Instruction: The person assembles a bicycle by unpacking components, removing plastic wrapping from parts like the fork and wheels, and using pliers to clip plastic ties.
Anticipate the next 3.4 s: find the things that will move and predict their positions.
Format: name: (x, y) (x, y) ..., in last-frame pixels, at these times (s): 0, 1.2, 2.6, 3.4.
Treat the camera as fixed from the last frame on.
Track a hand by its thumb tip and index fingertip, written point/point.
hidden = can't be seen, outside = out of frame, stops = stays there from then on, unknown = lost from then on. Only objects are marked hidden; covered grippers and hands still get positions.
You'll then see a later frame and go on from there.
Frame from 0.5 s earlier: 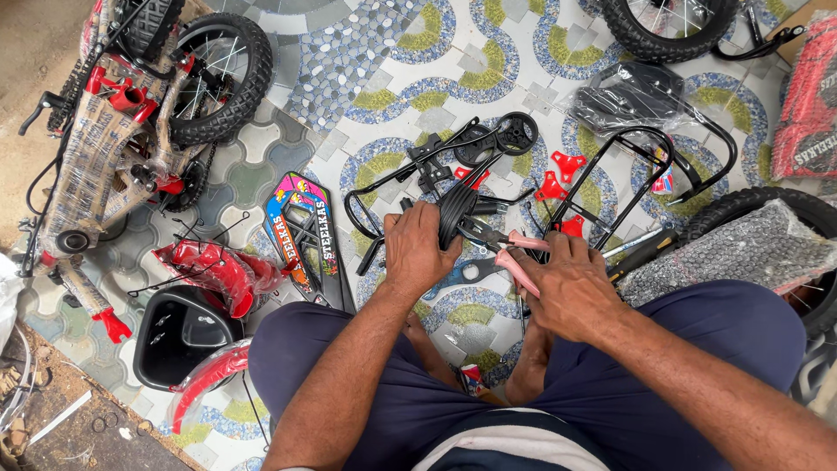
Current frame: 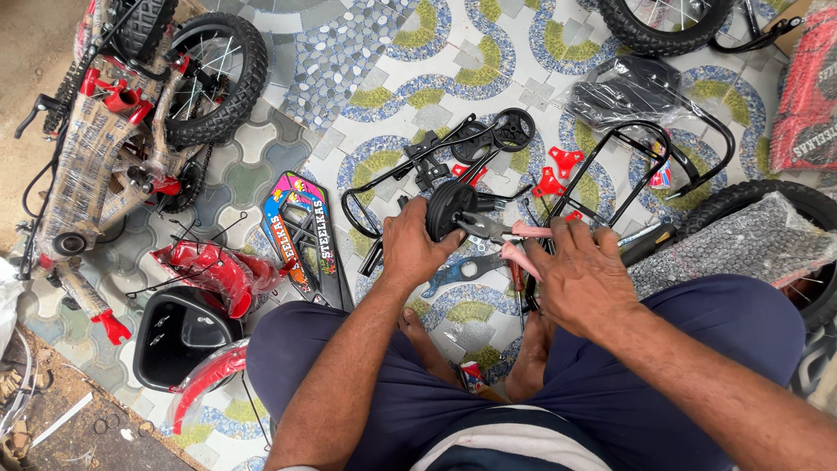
black training wheel: (449, 209) (462, 221) (427, 199) (465, 194)
pink-handled pliers: (506, 239) (516, 264) (472, 281) (472, 281)
red three-pronged plastic cap: (548, 183) (548, 183) (539, 188) (478, 188)
left hand: (459, 236)/(429, 219) (465, 253)/(441, 223) (390, 192)/(409, 200) (424, 171)/(453, 177)
right hand: (545, 274)/(529, 237) (528, 304)/(515, 289) (541, 191)/(546, 180) (490, 185)/(469, 156)

